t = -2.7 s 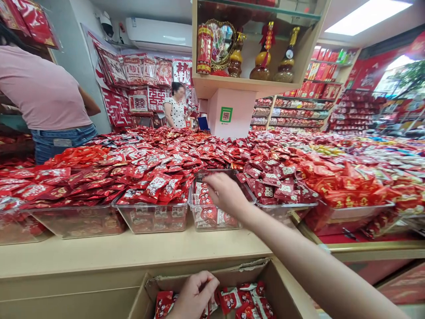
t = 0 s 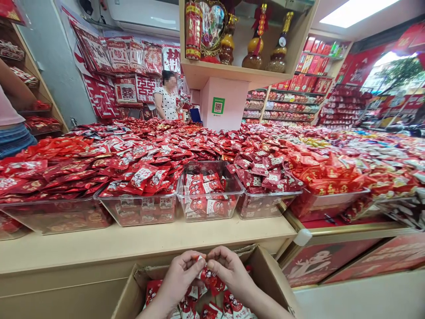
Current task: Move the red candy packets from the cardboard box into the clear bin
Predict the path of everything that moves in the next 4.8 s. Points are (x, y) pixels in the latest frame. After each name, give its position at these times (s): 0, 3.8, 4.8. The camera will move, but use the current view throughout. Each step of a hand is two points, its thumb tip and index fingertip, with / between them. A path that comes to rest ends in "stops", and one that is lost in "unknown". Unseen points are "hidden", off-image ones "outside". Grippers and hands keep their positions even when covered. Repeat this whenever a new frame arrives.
red and white candy packet: (207, 274) hidden (216, 265)
left hand: (205, 260)/(207, 259) (199, 275)/(201, 287) (206, 276)/(204, 249)
right hand: (208, 264)/(210, 264) outside/(191, 300) (215, 252)/(218, 256)

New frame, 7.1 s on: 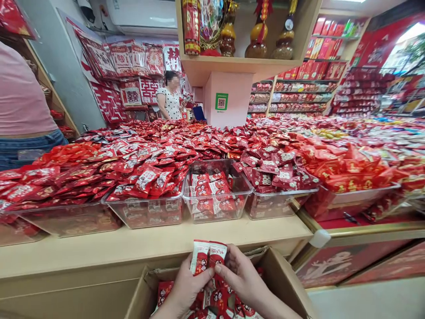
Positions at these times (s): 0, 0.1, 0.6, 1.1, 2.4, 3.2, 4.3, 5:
red and white candy packet: (216, 257) (218, 258) (227, 199) hidden hidden hidden hidden hidden
red and white candy packet: (200, 258) (201, 260) (199, 258) (202, 262) (203, 264) (213, 272) (213, 264) (208, 267)
left hand: (219, 269)/(214, 259) (217, 269)/(213, 260) (213, 264)/(212, 258) (212, 269)/(213, 267) (213, 273)/(213, 271) (217, 276)/(219, 281) (206, 253)/(220, 260) (218, 274)/(217, 252)
right hand: (218, 268)/(215, 257) (219, 266)/(214, 255) (233, 208)/(239, 191) (222, 178)/(221, 178) (221, 186)/(224, 184) (220, 272)/(227, 270) (228, 272)/(223, 273) (218, 268)/(220, 269)

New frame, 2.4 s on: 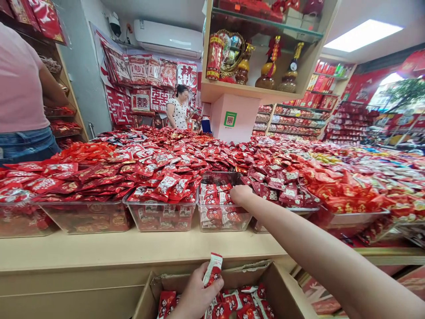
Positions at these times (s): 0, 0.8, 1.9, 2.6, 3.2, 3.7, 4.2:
red and white candy packet: (212, 269) (222, 278) (224, 270) (219, 272) (219, 274) (219, 287) (230, 266)
left hand: (223, 279)/(222, 278) (228, 282)/(228, 288) (218, 258)/(229, 267) (229, 280)/(226, 259) (228, 277)/(226, 266) (229, 295)/(228, 287) (225, 272)/(230, 283)
right hand: (231, 195)/(233, 194) (229, 279)/(236, 278) (238, 278)/(234, 278) (230, 273)/(230, 275) (229, 277)/(230, 275) (234, 288)/(232, 288) (231, 275)/(229, 271)

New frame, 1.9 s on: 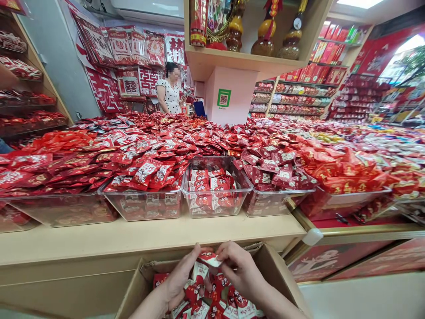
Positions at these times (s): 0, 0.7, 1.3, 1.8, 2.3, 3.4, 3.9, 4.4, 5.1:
red and white candy packet: (209, 258) (204, 260) (204, 262) (205, 274) (216, 254) (211, 255) (211, 219) hidden hidden
left hand: (203, 246)/(216, 254) (214, 268)/(214, 246) (213, 265)/(212, 253) (215, 281)/(214, 273) (210, 260)/(216, 269) (209, 257)/(215, 260) (207, 263)/(212, 262) (207, 280)/(213, 272) (210, 286)/(217, 276)
right hand: (223, 265)/(219, 266) (215, 261)/(216, 262) (214, 265)/(217, 262) (220, 274)/(218, 274) (216, 264)/(215, 259) (216, 263)/(214, 266) (221, 232)/(216, 229) (216, 161)/(218, 159) (216, 171)/(220, 169)

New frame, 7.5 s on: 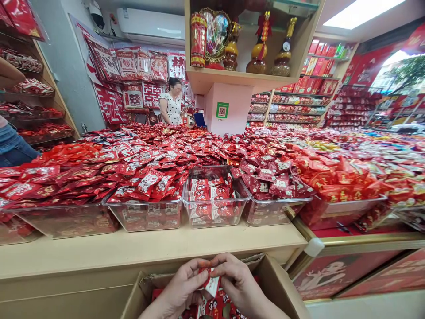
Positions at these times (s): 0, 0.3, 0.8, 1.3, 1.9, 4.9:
red and white candy packet: (210, 282) (208, 271) (209, 266) (211, 282) (211, 267) hidden
left hand: (208, 270)/(212, 267) (211, 273)/(206, 255) (211, 270)/(210, 260) (214, 283)/(212, 260) (210, 276)/(206, 253) unknown
right hand: (220, 275)/(211, 278) (214, 274)/(214, 268) (220, 258)/(217, 270) (215, 274)/(213, 273) (216, 265)/(221, 272) unknown

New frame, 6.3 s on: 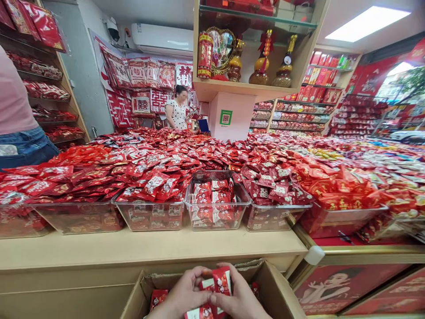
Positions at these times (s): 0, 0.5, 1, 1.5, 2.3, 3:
red and white candy packet: (222, 284) (231, 274) (230, 270) (230, 278) (236, 273) (233, 277)
red and white candy packet: (207, 287) (211, 279) (208, 275) (208, 281) (210, 278) (211, 278)
left hand: (218, 299)/(215, 279) (213, 281)/(215, 270) (214, 275)/(210, 274) (212, 282)/(211, 280) (216, 284)/(213, 261) (214, 280)/(213, 262)
right hand: (213, 298)/(216, 269) (228, 264)/(226, 264) (222, 279)/(224, 270) (219, 287)/(225, 283) (225, 276)/(228, 281) (221, 282)/(228, 282)

